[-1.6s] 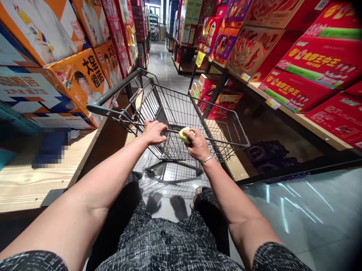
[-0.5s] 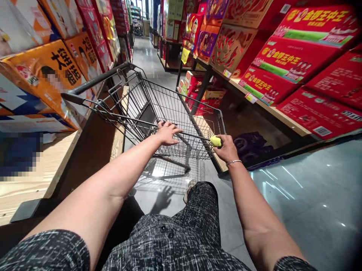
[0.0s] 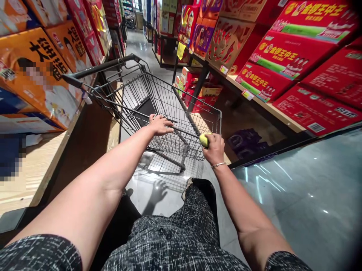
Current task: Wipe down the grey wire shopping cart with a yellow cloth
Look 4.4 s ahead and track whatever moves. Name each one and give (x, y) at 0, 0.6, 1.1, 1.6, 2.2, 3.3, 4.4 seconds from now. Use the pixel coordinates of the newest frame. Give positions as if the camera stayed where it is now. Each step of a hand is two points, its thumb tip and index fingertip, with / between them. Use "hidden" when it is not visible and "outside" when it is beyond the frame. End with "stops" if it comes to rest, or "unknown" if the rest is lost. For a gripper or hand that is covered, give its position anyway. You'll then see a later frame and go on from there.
grey wire shopping cart: (157, 114) (160, 114) (159, 115) (158, 114) (157, 116) (152, 119) (150, 119)
yellow cloth: (204, 139) (182, 158) (186, 150) (179, 157) (185, 165) (186, 160) (166, 159)
left hand: (174, 130)/(173, 128) (169, 124)/(169, 126) (164, 122)/(162, 127) (159, 122)/(156, 126) (168, 130)/(169, 132) (159, 130)/(155, 136) (163, 151)/(159, 152)
right hand: (205, 146)/(203, 135) (181, 163)/(178, 164) (186, 157)/(179, 155) (181, 166)/(174, 164) (183, 172)/(178, 172) (191, 167)/(185, 155) (165, 170)/(157, 171)

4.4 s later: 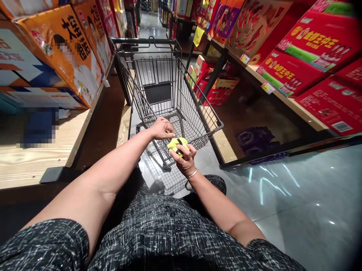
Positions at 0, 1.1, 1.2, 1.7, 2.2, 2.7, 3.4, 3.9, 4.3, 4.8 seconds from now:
grey wire shopping cart: (165, 104) (165, 101) (166, 101) (167, 99) (167, 101) (166, 101) (163, 97) stops
yellow cloth: (177, 145) (181, 132) (178, 136) (173, 153) (193, 125) (186, 128) (170, 149) (183, 120) (176, 148) (190, 121)
left hand: (175, 136)/(171, 137) (167, 127)/(171, 128) (168, 129)/(171, 131) (165, 126)/(165, 134) (165, 135)/(164, 136) (157, 137)/(154, 132) (149, 131)/(153, 127) (149, 130)/(149, 124) (156, 134)/(161, 126) (155, 130)/(158, 126)
right hand: (174, 155)/(168, 154) (182, 140)/(175, 135) (177, 142)/(171, 138) (173, 158)/(166, 158) (196, 133)/(189, 124) (189, 133)/(182, 129) (168, 155)/(163, 156) (180, 130)/(174, 125) (174, 153)/(169, 153) (191, 129)/(184, 125)

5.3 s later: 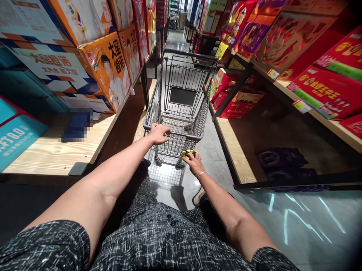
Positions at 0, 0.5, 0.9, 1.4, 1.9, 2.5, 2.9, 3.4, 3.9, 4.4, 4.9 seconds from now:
grey wire shopping cart: (180, 108) (179, 106) (178, 105) (179, 105) (179, 105) (185, 107) (192, 108) (199, 110) (201, 110) (199, 112) (197, 115)
yellow cloth: (188, 154) (195, 138) (188, 151) (193, 129) (196, 119) (194, 123) (175, 151) (178, 148) (181, 140) (177, 133) (210, 119)
left hand: (166, 138)/(170, 134) (162, 135)/(166, 132) (162, 134)/(165, 131) (185, 143)/(188, 131) (187, 143)/(192, 135) (180, 140)/(178, 139) (174, 136)/(172, 139) (170, 135)/(171, 137) (172, 143)/(176, 140) (171, 145)/(170, 142) (161, 142)/(161, 140)
right hand: (188, 159)/(182, 158) (193, 146)/(189, 143) (193, 160)/(186, 153) (200, 136)/(190, 128) (196, 124)/(196, 127) (197, 133)/(190, 124) (177, 159)/(171, 153) (183, 152)/(175, 149) (181, 150)/(174, 145) (182, 140)/(173, 136) (216, 123)/(209, 117)

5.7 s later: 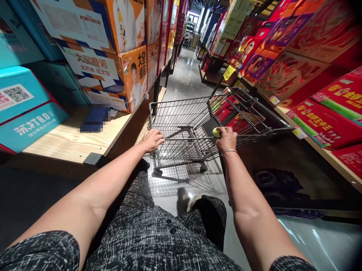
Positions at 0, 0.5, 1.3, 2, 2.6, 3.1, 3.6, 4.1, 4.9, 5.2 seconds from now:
yellow cloth: (217, 132) (176, 133) (178, 136) (184, 141) (175, 158) (208, 136) (188, 153) (223, 129) (232, 127) (218, 126)
left hand: (164, 140)/(164, 141) (159, 145)/(163, 132) (149, 137)/(159, 132) (149, 141)/(159, 128) (153, 143)/(159, 130) (159, 143)/(160, 129) (179, 146)/(185, 133) (177, 141)/(182, 129) (172, 130)/(173, 123) (183, 135)/(187, 121)
right hand: (220, 139)/(215, 130) (179, 141)/(172, 131) (174, 145)/(167, 139) (184, 149)/(177, 146) (175, 164)/(170, 164) (207, 144)/(200, 140) (189, 159)/(183, 157) (223, 137)/(221, 127) (233, 135)/(231, 125) (218, 129)/(216, 124)

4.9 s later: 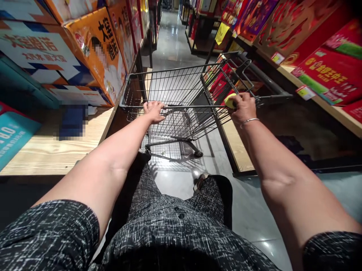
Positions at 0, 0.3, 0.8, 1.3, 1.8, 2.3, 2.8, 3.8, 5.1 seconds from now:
grey wire shopping cart: (193, 102) (196, 103) (202, 103) (204, 110) (205, 120) (202, 119) (203, 114) (197, 115) (200, 113)
yellow cloth: (231, 100) (215, 103) (192, 129) (202, 132) (201, 143) (213, 134) (221, 129) (230, 118) (203, 139)
left hand: (165, 117)/(165, 109) (178, 120)/(179, 104) (180, 120)/(187, 111) (176, 125)/(184, 117) (175, 132)/(182, 124) (175, 129)/(184, 120) (173, 128)/(184, 119) (173, 127)/(182, 118) (175, 124)/(181, 117)
right hand: (232, 109)/(229, 99) (215, 106)/(212, 100) (193, 136)/(187, 131) (201, 138)/(195, 135) (197, 151)/(191, 149) (211, 140)/(204, 138) (214, 139)/(209, 134) (225, 129)/(220, 116) (205, 147)/(197, 142)

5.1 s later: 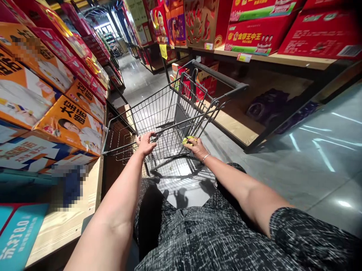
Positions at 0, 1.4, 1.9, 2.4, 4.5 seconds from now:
yellow cloth: (188, 141) (252, 89) (238, 95) hidden (185, 105)
left hand: (154, 144)/(157, 135) (156, 145)/(159, 137) (159, 142)/(159, 138) (159, 132)/(154, 127) (159, 127)/(157, 120)
right hand: (193, 147)/(184, 146) (251, 102)/(245, 94) (242, 102)/(229, 96) unknown

